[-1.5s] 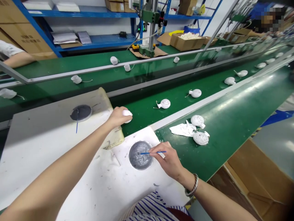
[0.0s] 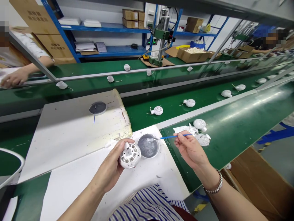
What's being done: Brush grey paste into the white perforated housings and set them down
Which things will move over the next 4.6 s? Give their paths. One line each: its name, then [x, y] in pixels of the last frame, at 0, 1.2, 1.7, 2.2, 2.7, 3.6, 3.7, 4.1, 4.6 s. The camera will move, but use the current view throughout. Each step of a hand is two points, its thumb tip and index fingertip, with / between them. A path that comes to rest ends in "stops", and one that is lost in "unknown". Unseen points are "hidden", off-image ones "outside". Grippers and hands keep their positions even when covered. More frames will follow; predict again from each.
blue-handled brush: [169, 137] [198, 142] [177, 144] [159, 143] [159, 143] [171, 135] [170, 137] [168, 141] [168, 143]
white perforated housing: [130, 155] [117, 147] hidden hidden hidden hidden hidden hidden hidden
white perforated housing: [158, 110] [158, 110] [158, 110] [141, 110] [128, 130] [136, 150] [138, 150] stops
left hand: [124, 141]/[133, 143] [118, 144]/[116, 135] [125, 114]/[117, 111] [141, 112]/[137, 110] [129, 143]/[122, 126] [132, 137]/[137, 138] [134, 138]/[140, 139] [135, 142]/[141, 140] [139, 151]/[141, 141]
right hand: [178, 134]/[179, 136] [202, 141]/[207, 141] [178, 145]/[178, 145] [158, 143]/[159, 144] [162, 142]/[163, 143] [180, 132]/[183, 133] [177, 133]/[179, 135] [171, 139]/[174, 138] [173, 142]/[176, 141]

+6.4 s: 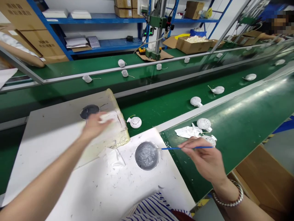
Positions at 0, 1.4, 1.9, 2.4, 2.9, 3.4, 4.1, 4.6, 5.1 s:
blue-handled brush: [183, 148] [172, 151] [174, 159] [185, 196] [172, 184] [172, 184] [175, 183] [223, 164] [209, 155]
white perforated housing: [136, 122] [118, 162] [136, 174] [135, 179] [140, 188] [146, 201] hidden hidden hidden
white perforated housing: [196, 101] [196, 101] [196, 101] [196, 101] [196, 101] [196, 101] [196, 101] [196, 101] [157, 108]
right hand: [184, 150]/[185, 150] [178, 149]/[180, 149] [184, 156]/[189, 156] [199, 200]/[193, 218] [175, 207]/[161, 220] [168, 200]/[157, 201] [180, 199]/[163, 195] [217, 165]/[213, 157] [212, 159]/[207, 155]

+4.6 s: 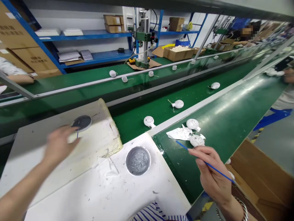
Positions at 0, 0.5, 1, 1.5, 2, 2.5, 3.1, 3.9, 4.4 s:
blue-handled brush: [200, 158] [190, 152] [153, 156] [145, 159] [149, 154] [159, 150] [153, 141] [151, 160] [177, 155]
white perforated housing: [149, 122] [140, 115] [94, 170] [89, 185] [92, 177] [97, 182] [108, 183] [105, 192] [101, 188]
left hand: [98, 133]/[102, 127] [142, 120]/[142, 114] [108, 169]/[107, 151] [96, 164]/[106, 159] [99, 161]/[105, 154] [106, 162]/[111, 157] [119, 160]/[123, 158] [120, 169]/[127, 161] [118, 178]/[118, 159]
right hand: [197, 161]/[190, 153] [193, 155]/[188, 152] [154, 157]/[152, 156] [146, 158]/[145, 159] [152, 151]/[154, 151] [163, 146]/[165, 147] [159, 137]/[161, 139] [158, 155]/[159, 155] [186, 154]/[186, 155]

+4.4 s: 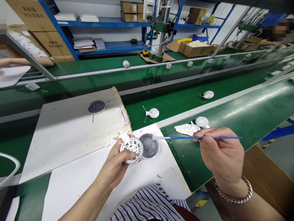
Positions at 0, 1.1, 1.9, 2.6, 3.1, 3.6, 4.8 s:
blue-handled brush: [195, 138] [179, 142] [158, 142] [172, 140] [166, 141] [168, 144] [293, 172]
white perforated housing: [154, 113] [154, 113] [137, 105] [128, 150] [132, 155] [131, 157] hidden
left hand: [136, 152]/[135, 138] [110, 111]/[101, 109] [129, 110]/[129, 104] [126, 137]/[126, 139] [131, 140]/[134, 142] [131, 141]/[135, 144] unknown
right hand: [204, 137]/[206, 137] [180, 144]/[179, 141] [159, 142]/[157, 143] [179, 137]/[179, 138] [177, 136]/[178, 137] [175, 142]/[176, 143] outside

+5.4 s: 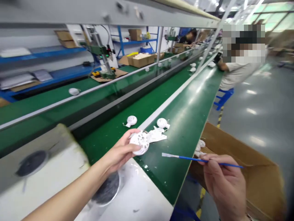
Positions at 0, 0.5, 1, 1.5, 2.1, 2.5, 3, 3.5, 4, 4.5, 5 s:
blue-handled brush: [200, 160] [115, 179] [106, 186] [120, 173] [110, 171] [90, 200] outside outside outside outside [123, 172]
white perforated housing: [139, 143] outside outside [60, 220] [79, 219] outside outside outside outside outside hidden
left hand: [143, 146]/[143, 133] outside outside/[25, 219] [38, 211]/[42, 209] [53, 219]/[59, 212] outside outside outside outside outside unknown
right hand: [211, 162]/[212, 163] [116, 179]/[117, 179] [107, 185]/[106, 187] [122, 168]/[125, 166] [116, 162]/[120, 162] [96, 188]/[100, 187] [88, 218]/outside outside outside outside [131, 170]/[125, 171]

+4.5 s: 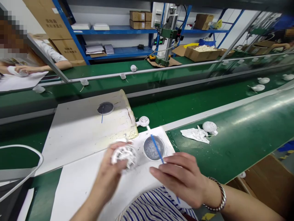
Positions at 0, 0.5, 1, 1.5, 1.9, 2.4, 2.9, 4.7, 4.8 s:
blue-handled brush: [163, 162] [188, 144] [165, 145] [165, 145] [176, 146] [179, 142] [176, 146] hidden outside
white perforated housing: [144, 121] [144, 121] [148, 121] [120, 131] [131, 147] [137, 155] [144, 157] hidden hidden
white perforated housing: [209, 126] [209, 126] [209, 126] [209, 126] [209, 126] [209, 126] [209, 126] [219, 122] [212, 115]
right hand: [166, 174]/[154, 168] [195, 147]/[194, 144] [165, 146]/[164, 146] [165, 144]/[166, 145] [181, 144]/[182, 146] [188, 140]/[188, 141] [184, 142]/[186, 144] unknown

